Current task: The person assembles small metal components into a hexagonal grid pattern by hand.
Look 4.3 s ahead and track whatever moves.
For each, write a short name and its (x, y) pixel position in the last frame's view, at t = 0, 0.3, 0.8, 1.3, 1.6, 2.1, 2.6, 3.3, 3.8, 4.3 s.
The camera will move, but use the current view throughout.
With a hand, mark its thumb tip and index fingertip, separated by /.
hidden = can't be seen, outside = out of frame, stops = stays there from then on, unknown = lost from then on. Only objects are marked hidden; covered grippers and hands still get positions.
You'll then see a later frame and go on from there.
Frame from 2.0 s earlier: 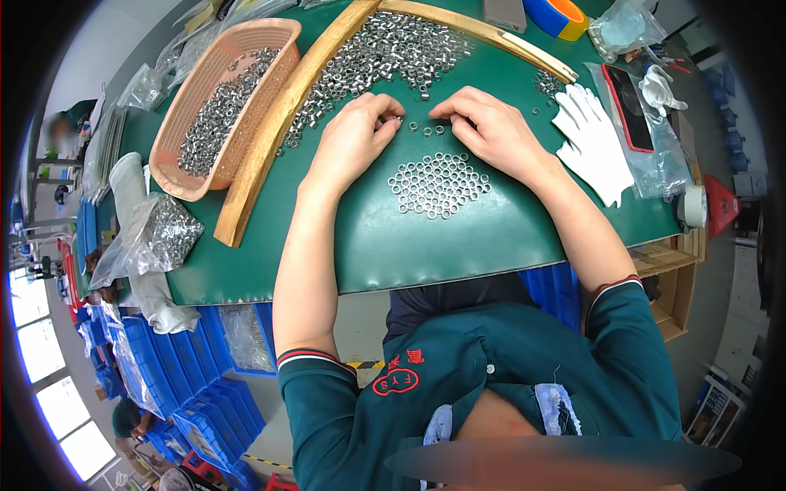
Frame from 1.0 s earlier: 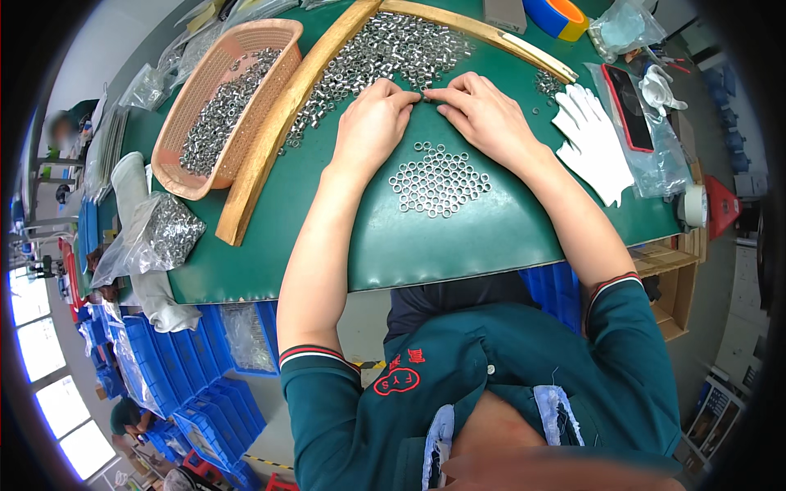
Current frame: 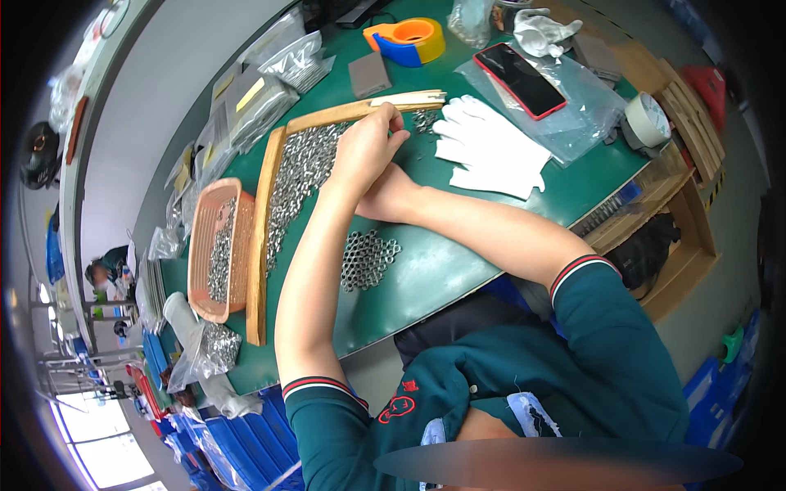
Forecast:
honeycomb cluster of metal rings: (367, 259) (367, 259) (367, 259) (367, 259) (367, 259) (367, 259) (367, 259) (367, 259) (378, 253) (387, 248)
heap of loose metal rings: (303, 166) (303, 166) (314, 164) (320, 152) (312, 158) (298, 178) stops
small bunch of metal rings: hidden hidden hidden hidden (349, 166) (347, 202) (355, 217) (356, 214) (358, 228) hidden
left hand: (405, 136)/(395, 127) (407, 138)/(405, 134) (308, 145)/(309, 137) (323, 175)/(317, 169) (353, 182)/(337, 168) (333, 230)/(324, 226) (345, 237)/(339, 229) (348, 226)/(343, 216) (341, 229)/(343, 225) (343, 225)/(346, 213)
right hand: (338, 194)/(340, 182) (333, 200)/(338, 190) (346, 206)/(346, 195) (361, 165)/(363, 135) (359, 171)/(358, 140) (366, 200)/(366, 183) (374, 209)/(372, 196) (368, 199)/(369, 193) (368, 212)/(364, 210) (364, 207)/(367, 196)

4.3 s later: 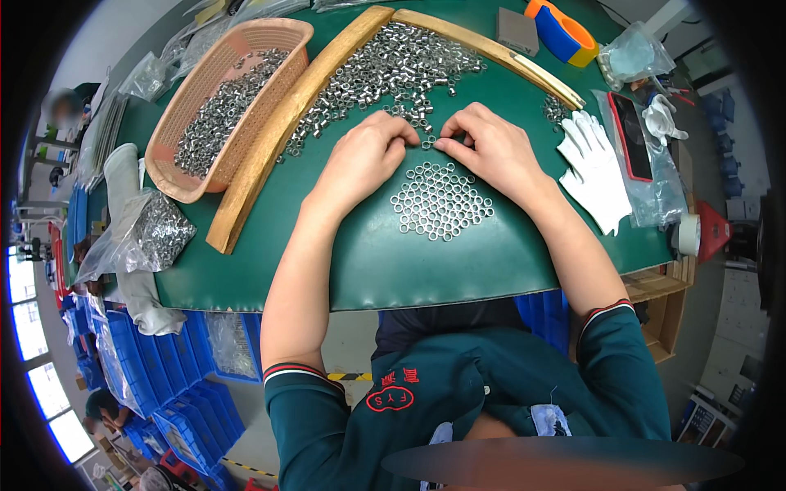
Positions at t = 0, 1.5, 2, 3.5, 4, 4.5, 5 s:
small bunch of metal rings: hidden hidden hidden (419, 115) (423, 128) (420, 132) (430, 130)
left hand: (405, 148)/(413, 137) (409, 160)/(415, 156) (414, 148)/(405, 134) (416, 133)/(407, 115) (406, 141)/(409, 120) (409, 145)/(405, 124) (425, 145)/(421, 124)
right hand: (442, 144)/(449, 135) (462, 154)/(445, 145) (442, 144)/(435, 134) (440, 131)/(441, 112) (458, 136)/(456, 128) (449, 135)/(445, 124) (450, 143)/(447, 122)

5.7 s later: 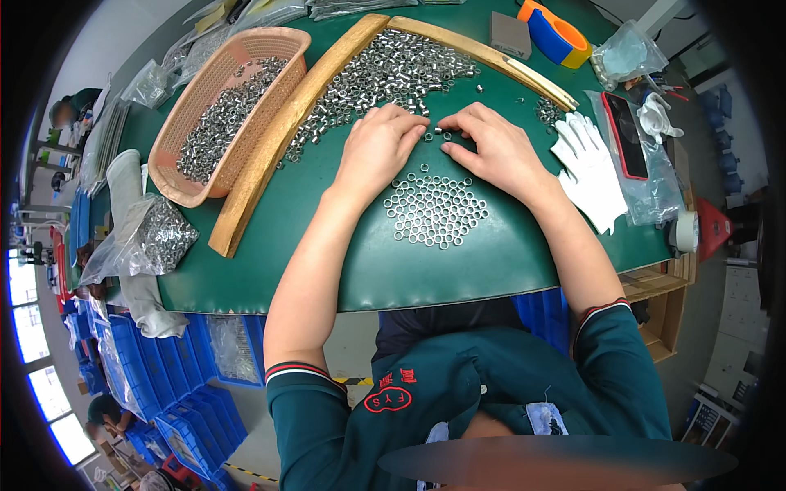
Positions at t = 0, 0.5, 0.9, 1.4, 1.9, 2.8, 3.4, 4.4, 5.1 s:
small bunch of metal rings: (434, 135) (417, 139) (422, 139) (418, 175) hidden hidden hidden hidden hidden
small bunch of metal rings: hidden hidden hidden hidden hidden (423, 139) (425, 140) (415, 160) hidden
left hand: (421, 133)/(422, 126) (391, 147)/(382, 139) (394, 145)/(393, 134) (406, 167)/(406, 165) (380, 125)/(364, 118) (423, 155)/(416, 138) (411, 127)/(411, 123) (393, 149)/(402, 147) (390, 125)/(377, 114)
right hand: (451, 143)/(450, 129) (436, 148)/(433, 134) (448, 130)/(438, 119) (429, 146)/(412, 139) (455, 117)/(455, 96) (448, 143)/(446, 129) (438, 153)/(435, 134) (433, 155)/(424, 148) (465, 104)/(473, 83)

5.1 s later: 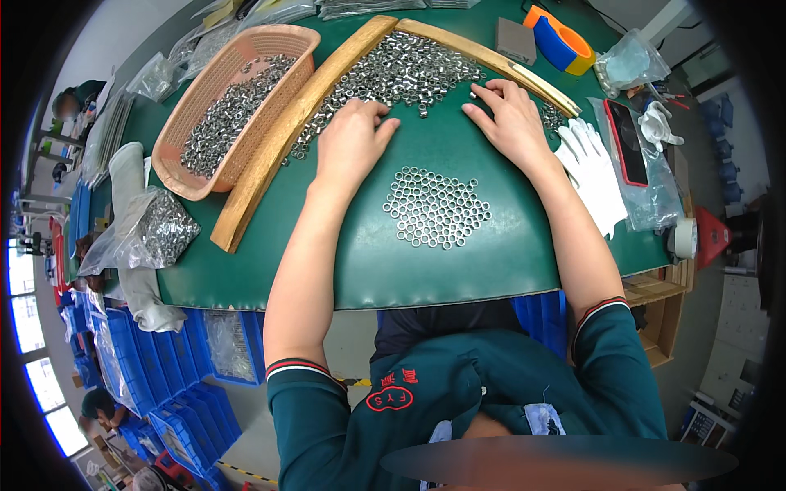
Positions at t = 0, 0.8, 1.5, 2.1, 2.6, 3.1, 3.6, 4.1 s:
small bunch of metal rings: hidden (429, 132) (427, 133) (429, 133) (433, 134) (419, 144) (421, 146) (426, 144)
left hand: (394, 126)/(382, 115) (411, 143)/(409, 127) (418, 144)/(414, 127) (415, 142)/(413, 131) (428, 140)/(423, 133) (390, 128)/(385, 124) (387, 141)/(388, 136) (404, 143)/(397, 139)
right hand: (469, 108)/(478, 87) (447, 139)/(444, 124) (446, 138)/(442, 121) (446, 140)/(445, 126) (445, 137)/(445, 125) (444, 148)/(429, 136) (445, 143)/(429, 134) (446, 139)/(423, 131)

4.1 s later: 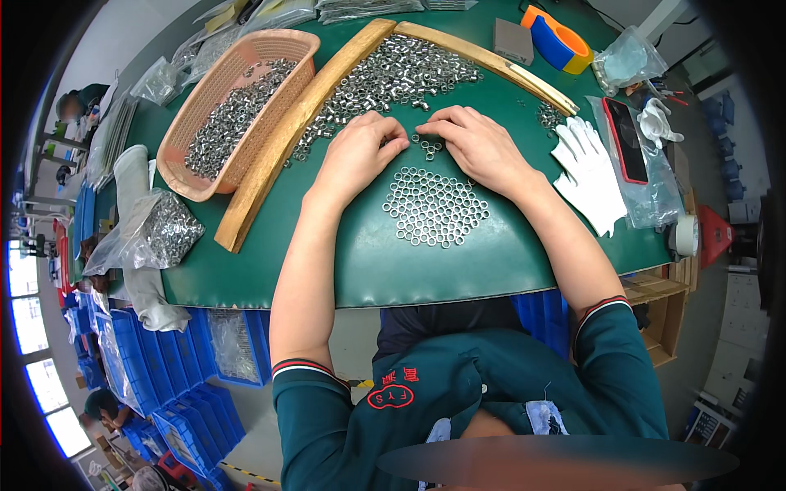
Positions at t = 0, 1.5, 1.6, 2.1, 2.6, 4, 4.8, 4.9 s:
left hand: (404, 144)/(398, 140) (343, 145)/(316, 138) (353, 139)/(326, 131) (383, 117)/(375, 110) (375, 130)/(368, 127) (392, 107)/(397, 88) stops
right hand: (446, 140)/(423, 132) (449, 128)/(446, 121) (448, 128)/(445, 121) (447, 132)/(442, 121) (447, 130)/(443, 121) (517, 91)/(520, 83) (468, 115)/(468, 105) (465, 117)/(464, 109)

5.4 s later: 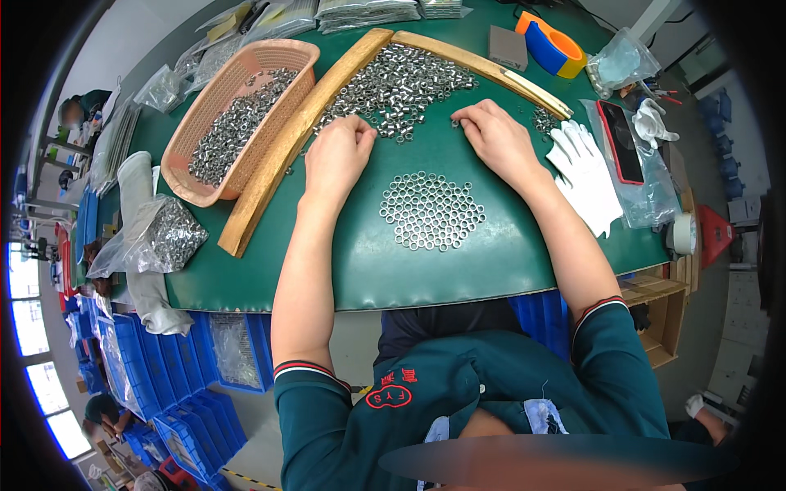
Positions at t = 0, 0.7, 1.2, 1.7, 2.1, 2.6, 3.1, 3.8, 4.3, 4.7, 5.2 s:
left hand: (372, 133)/(366, 132) (410, 146)/(400, 143) (393, 142)/(389, 138) (404, 142)/(403, 138) (408, 144)/(404, 143) (392, 147)/(402, 141) (377, 136)/(369, 130) (415, 151)/(409, 139) (408, 137)/(405, 134) (403, 143)/(400, 134) (396, 142)/(393, 133)
right hand: (464, 124)/(457, 119) (444, 147)/(431, 141) (450, 139)/(437, 127) (448, 144)/(432, 132) (450, 142)/(429, 128) (440, 150)/(427, 141) (439, 137)/(434, 114) (440, 147)/(439, 131) (448, 144)/(431, 133) stops

